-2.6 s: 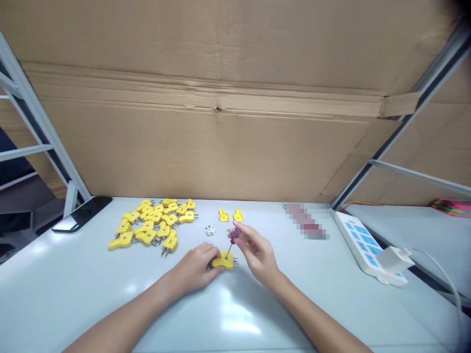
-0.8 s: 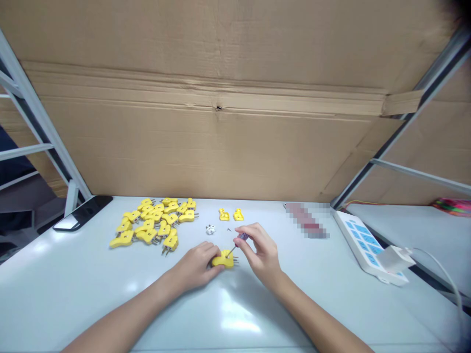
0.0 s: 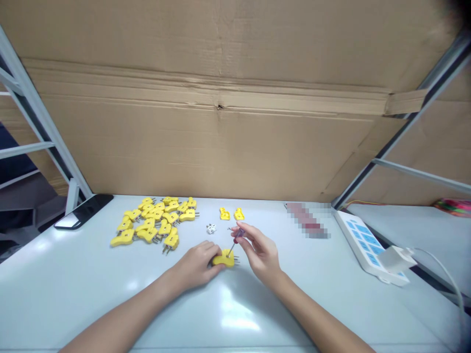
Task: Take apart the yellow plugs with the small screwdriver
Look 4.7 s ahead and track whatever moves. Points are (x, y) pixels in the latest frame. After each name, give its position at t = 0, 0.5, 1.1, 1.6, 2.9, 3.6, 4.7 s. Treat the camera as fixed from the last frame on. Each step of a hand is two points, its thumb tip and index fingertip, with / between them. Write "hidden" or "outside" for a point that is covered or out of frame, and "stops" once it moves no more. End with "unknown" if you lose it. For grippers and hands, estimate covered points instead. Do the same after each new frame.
small screwdriver with red and purple handle: (235, 241) (236, 240) (242, 228) (232, 241) (229, 243) (229, 243) (234, 241)
yellow plug with metal prongs: (225, 258) (225, 258) (213, 240) (200, 235) (198, 231) (199, 234) (200, 238)
left hand: (221, 264)/(219, 265) (220, 264)/(219, 264) (211, 243)/(212, 239) (203, 230)/(204, 239) (202, 229)/(202, 238) (204, 231)/(203, 237) (205, 225)/(206, 233)
right hand: (241, 239)/(235, 225) (241, 238)/(236, 226) (250, 226)/(254, 218) (234, 228)/(235, 241) (232, 237)/(227, 235) (232, 235)/(230, 239) (239, 231)/(238, 239)

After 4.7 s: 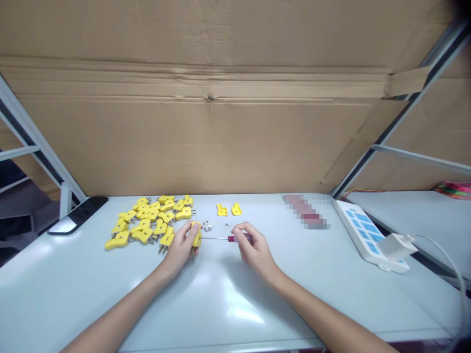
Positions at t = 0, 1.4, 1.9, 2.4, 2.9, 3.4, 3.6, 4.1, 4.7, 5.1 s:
yellow plug with metal prongs: (196, 236) (212, 250) (219, 254) (224, 262) stops
left hand: (199, 223)/(201, 231) (212, 234)/(217, 243) (222, 251)/(215, 250) (228, 271)/(222, 260) (228, 271)/(223, 261) (228, 270)/(219, 264) stops
right hand: (234, 228)/(233, 236) (237, 238)/(236, 236) (244, 235)/(245, 220) (233, 236)/(228, 224) (231, 243)/(229, 231) (233, 242)/(228, 228) (235, 242)/(229, 226) (235, 242)/(227, 228) (232, 242)/(227, 230) (234, 242)/(225, 225)

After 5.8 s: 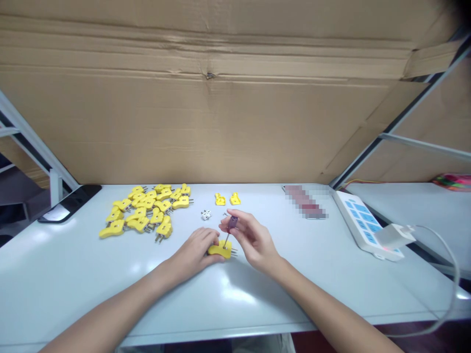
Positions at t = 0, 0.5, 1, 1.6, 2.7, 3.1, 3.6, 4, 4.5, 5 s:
small screwdriver with red and purple handle: (230, 230) (230, 229) (230, 230) (231, 229) (234, 231) (233, 233) (243, 236) (253, 239) stops
yellow plug with metal prongs: (222, 250) (222, 250) (221, 250) (222, 250) (211, 227) (216, 234) (219, 239) (218, 231) stops
left hand: (225, 257)/(217, 251) (226, 258)/(218, 251) (227, 258)/(217, 252) (226, 258)/(217, 252) (210, 232)/(211, 227) (208, 234)/(215, 230) (206, 234)/(215, 233) (214, 229)/(216, 226) (216, 238)/(218, 233) (211, 229)/(216, 231)
right hand: (235, 230)/(227, 212) (236, 231)/(233, 210) (237, 229)/(230, 212) (236, 229)/(229, 212) (233, 235)/(224, 229) (231, 240)/(221, 229) (226, 232)/(222, 239) (216, 241)/(211, 230) (213, 244)/(212, 235) (218, 237)/(211, 233)

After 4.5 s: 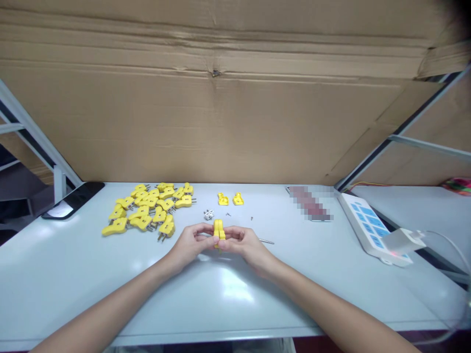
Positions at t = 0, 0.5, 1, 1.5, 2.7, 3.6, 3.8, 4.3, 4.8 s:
yellow plug with metal prongs: (222, 231) (220, 233) (223, 231) (226, 245) (226, 254) stops
yellow plug cover half: (216, 230) (213, 229) (211, 228) (207, 223) (242, 216) (213, 226) stops
left hand: (219, 238)/(221, 233) (214, 230)/(219, 231) (209, 226)/(215, 229) (203, 221)/(206, 224) (239, 215)/(240, 222) (217, 225)/(212, 224) stops
right hand: (217, 245)/(215, 235) (221, 238)/(214, 233) (223, 233)/(218, 229) (220, 239)/(222, 243) (244, 219)/(237, 214) (258, 210)/(255, 211) (255, 215)/(255, 219) (253, 214)/(255, 219) (263, 223)/(259, 226)

